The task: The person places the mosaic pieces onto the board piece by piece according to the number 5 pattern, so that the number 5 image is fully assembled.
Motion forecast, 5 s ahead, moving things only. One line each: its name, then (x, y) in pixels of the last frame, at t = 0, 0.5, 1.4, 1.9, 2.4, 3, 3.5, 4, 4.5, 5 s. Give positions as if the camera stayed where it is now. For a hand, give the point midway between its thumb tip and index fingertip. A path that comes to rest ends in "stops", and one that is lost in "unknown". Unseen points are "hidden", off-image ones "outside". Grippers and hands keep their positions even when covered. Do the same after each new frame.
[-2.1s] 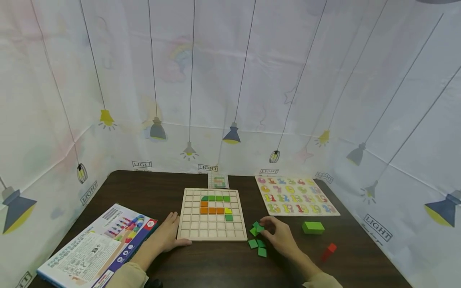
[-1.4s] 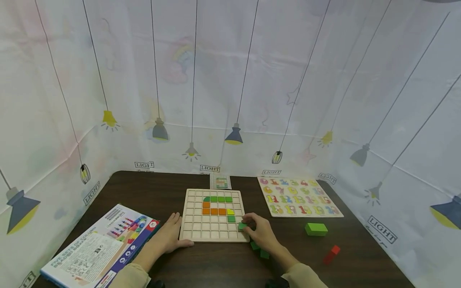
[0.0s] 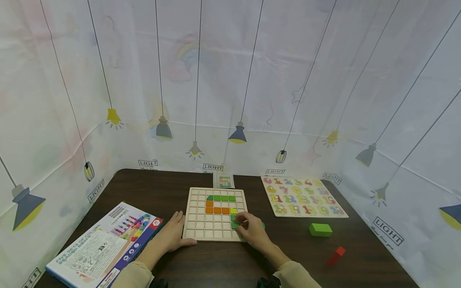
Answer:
right hand: (244, 219) (244, 218) (265, 223) (275, 234) (277, 243) (276, 239) (272, 235) (273, 221) (270, 220) (268, 219)

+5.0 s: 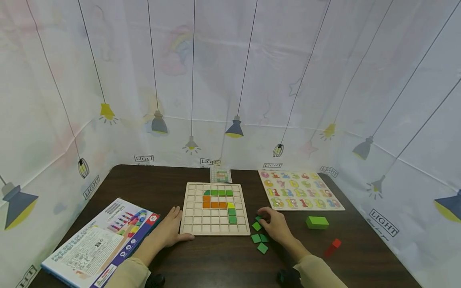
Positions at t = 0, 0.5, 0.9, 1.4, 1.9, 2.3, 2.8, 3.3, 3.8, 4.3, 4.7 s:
green quarter-circle tile: (259, 218) (260, 219) (257, 219) (238, 225) (233, 227) stops
right hand: (266, 214) (266, 216) (262, 215) (244, 220) (238, 222) (238, 223) (251, 216) (269, 231) (270, 243) stops

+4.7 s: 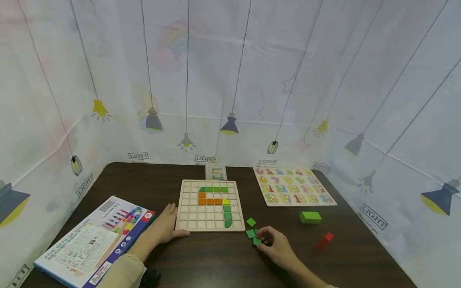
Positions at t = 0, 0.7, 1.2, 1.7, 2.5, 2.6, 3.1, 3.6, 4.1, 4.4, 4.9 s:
green square tile: (256, 242) (240, 222) (226, 220) (220, 221) stops
right hand: (264, 236) (248, 217) (234, 215) (229, 215) (230, 216) (233, 216) (254, 214) (260, 222) (258, 228) stops

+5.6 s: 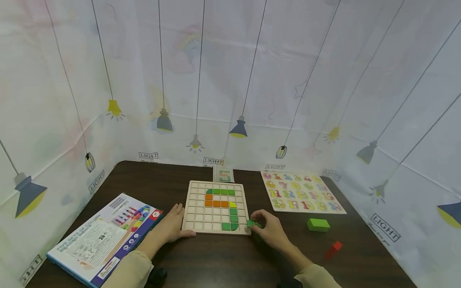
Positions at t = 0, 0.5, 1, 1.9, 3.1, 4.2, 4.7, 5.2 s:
green square tile: (251, 224) (238, 223) (227, 221) (217, 225) stops
right hand: (258, 219) (246, 218) (235, 216) (224, 220) (250, 220) (273, 230) (266, 234) (264, 235)

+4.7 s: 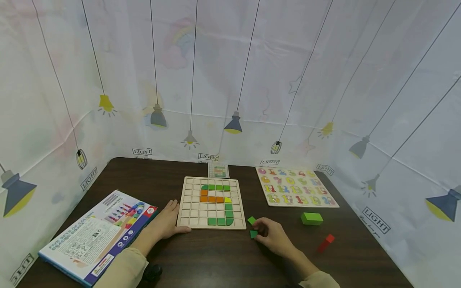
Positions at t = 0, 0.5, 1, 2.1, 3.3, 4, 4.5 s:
green quarter-circle tile: (254, 234) (253, 233) (252, 232) (217, 219) (203, 221) stops
right hand: (261, 229) (259, 229) (259, 228) (225, 213) (211, 215) (237, 209) (260, 212)

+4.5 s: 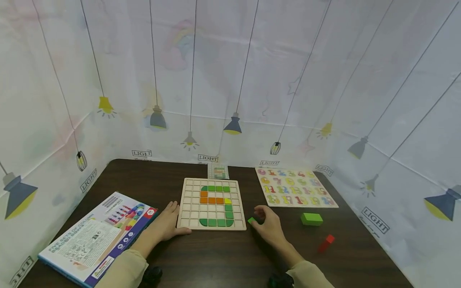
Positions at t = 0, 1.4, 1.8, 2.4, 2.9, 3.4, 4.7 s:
light green square tile: (251, 221) (253, 220) (250, 215) (229, 209) (213, 211) (204, 212) (203, 214)
right hand: (260, 213) (263, 215) (261, 211) (241, 205) (223, 205) (216, 207) (243, 204)

